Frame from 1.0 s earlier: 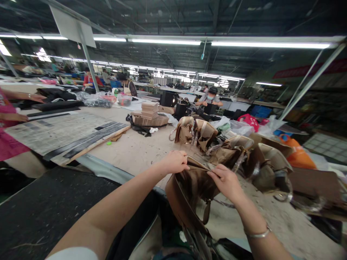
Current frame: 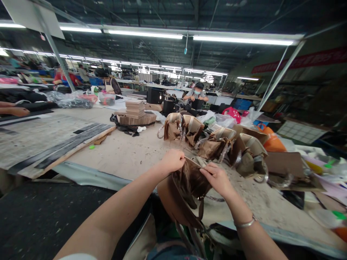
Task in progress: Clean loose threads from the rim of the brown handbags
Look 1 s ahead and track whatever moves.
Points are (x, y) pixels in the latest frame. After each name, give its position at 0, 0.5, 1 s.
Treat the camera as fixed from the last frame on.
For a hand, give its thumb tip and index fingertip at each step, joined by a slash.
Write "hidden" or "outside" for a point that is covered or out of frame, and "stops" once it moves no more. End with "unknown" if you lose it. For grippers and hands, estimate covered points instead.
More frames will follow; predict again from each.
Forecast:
right hand: (202, 170)/(205, 178) (197, 172)/(198, 167) (195, 164)/(198, 170)

